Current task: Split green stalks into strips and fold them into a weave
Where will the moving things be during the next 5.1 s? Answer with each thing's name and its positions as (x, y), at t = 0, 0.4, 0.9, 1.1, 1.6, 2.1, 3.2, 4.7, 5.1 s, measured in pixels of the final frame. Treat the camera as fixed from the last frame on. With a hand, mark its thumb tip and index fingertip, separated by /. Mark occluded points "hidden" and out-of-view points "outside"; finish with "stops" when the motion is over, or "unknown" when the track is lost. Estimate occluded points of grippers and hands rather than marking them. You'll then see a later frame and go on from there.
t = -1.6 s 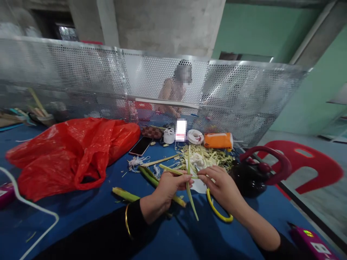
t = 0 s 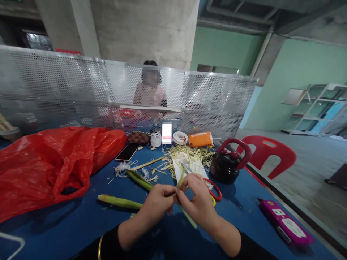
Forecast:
woven green stalk strips: (178, 189) (174, 191) (170, 185) (168, 187) (171, 187) (169, 186) (175, 191) (176, 190) (178, 194)
left hand: (184, 196)/(181, 207) (179, 186)/(178, 200) (177, 184)/(177, 188) (175, 184)/(175, 188) (173, 191)/(179, 185) (176, 185)/(179, 183) (181, 190)/(180, 191) (182, 193)/(184, 197) (185, 201)/(184, 205)
right hand: (181, 187)/(183, 194) (179, 192)/(177, 194) (182, 192)/(174, 187) (182, 194)/(172, 191) (178, 196)/(171, 191) (176, 202)/(166, 195) (179, 186)/(183, 197) (182, 186)/(183, 194) (182, 187)/(183, 194)

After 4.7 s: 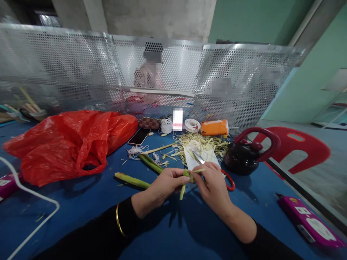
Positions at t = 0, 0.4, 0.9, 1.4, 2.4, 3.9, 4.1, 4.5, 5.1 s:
left hand: (194, 179)/(195, 183) (197, 187)/(195, 191) (192, 181)/(193, 180) (187, 172)/(186, 169) (190, 174)/(186, 174) (191, 178)/(185, 175) (191, 179)/(185, 176) (191, 179)/(187, 177) (188, 177)/(185, 178)
right hand: (194, 172)/(194, 180) (193, 173)/(194, 180) (192, 173)/(198, 183) (187, 183)/(189, 186) (198, 168)/(194, 170) (190, 178)/(193, 187) (191, 178)/(194, 187) (189, 176)/(194, 184) (189, 175)/(191, 172)

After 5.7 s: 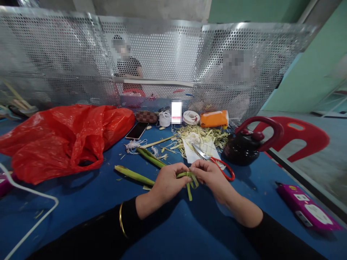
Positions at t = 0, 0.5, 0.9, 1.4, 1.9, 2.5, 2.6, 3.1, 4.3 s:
woven green stalk strips: (188, 176) (194, 180) (194, 182) (189, 174) (187, 176) (184, 170) (179, 163) stops
left hand: (189, 179)/(191, 177) (200, 186)/(194, 183) (202, 192)/(192, 192) (198, 179)/(192, 184) (196, 172)/(195, 181) (190, 167)/(190, 171) (186, 161)/(186, 163) (191, 166)/(192, 163) (186, 163)/(186, 159)
right hand: (188, 167)/(192, 172) (198, 156)/(201, 164) (197, 158)/(199, 163) (203, 158)/(202, 160) (188, 164)/(194, 174) (203, 156)/(202, 157) (201, 161)/(201, 165) (185, 173)/(184, 183) (195, 164)/(196, 163)

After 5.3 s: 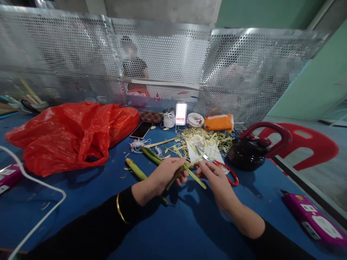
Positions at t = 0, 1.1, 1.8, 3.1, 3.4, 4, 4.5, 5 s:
woven green stalk strips: (186, 167) (194, 189) (195, 191) (189, 163) (189, 165) (187, 163) (191, 165) (189, 170)
left hand: (188, 158)/(190, 168) (201, 182)/(198, 194) (201, 194)/(189, 203) (196, 167)/(196, 160) (195, 167)/(195, 161) (192, 162)/(190, 161) (194, 165)/(192, 168) (195, 170)/(191, 172)
right hand: (198, 163)/(197, 173) (195, 168)/(194, 169) (195, 173)/(197, 181) (193, 176)/(193, 181) (192, 177)/(196, 191) (194, 178)/(195, 185) (195, 171)/(195, 178) (192, 178)/(195, 187)

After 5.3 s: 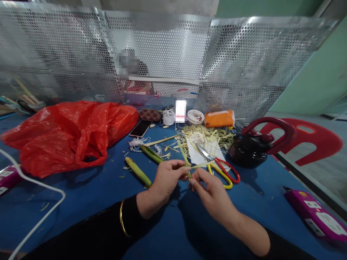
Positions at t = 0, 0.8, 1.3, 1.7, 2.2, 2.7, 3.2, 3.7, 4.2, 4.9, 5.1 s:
woven green stalk strips: (189, 170) (190, 172) (190, 178) (193, 183) (194, 184) (194, 180) (188, 164) (190, 167) (190, 168) (193, 175) (194, 176)
left hand: (194, 168)/(191, 168) (194, 165)/(192, 173) (199, 178)/(195, 179) (204, 184)/(197, 190) (204, 183)/(198, 191) (200, 178)/(197, 181) (193, 164)/(190, 159) (196, 170)/(195, 165) (196, 170)/(193, 166) (199, 175)/(197, 177) (200, 179)/(199, 181)
right hand: (191, 179)/(195, 188) (194, 166)/(195, 170) (195, 166)/(195, 167) (193, 170)/(198, 177) (194, 167)/(198, 175) (196, 163)/(196, 170) (189, 174)/(186, 180) (186, 177)/(189, 189) (185, 179)/(189, 192) (196, 166)/(198, 173) (196, 167)/(199, 175)

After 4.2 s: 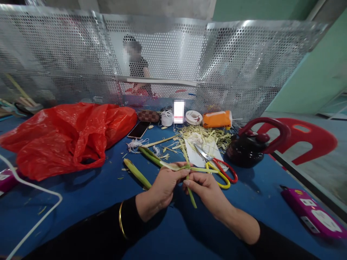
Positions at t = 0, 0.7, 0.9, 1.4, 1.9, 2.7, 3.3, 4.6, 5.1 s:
woven green stalk strips: (188, 169) (191, 176) (192, 177) (184, 165) (186, 168) (186, 173) (188, 173) (191, 172) (189, 170)
left hand: (194, 171)/(191, 166) (197, 175)/(195, 178) (198, 179)/(197, 182) (190, 167)/(187, 164) (190, 169)/(188, 171) (189, 175)/(193, 175) (191, 166)/(192, 178) (193, 169)/(195, 174) (191, 168)/(190, 169)
right hand: (183, 179)/(187, 192) (194, 166)/(197, 173) (194, 168)/(197, 175) (189, 173)/(193, 185) (197, 167)/(194, 166) (194, 176)/(191, 180) (192, 176)/(188, 177) (192, 172)/(192, 176) (190, 170)/(191, 179)

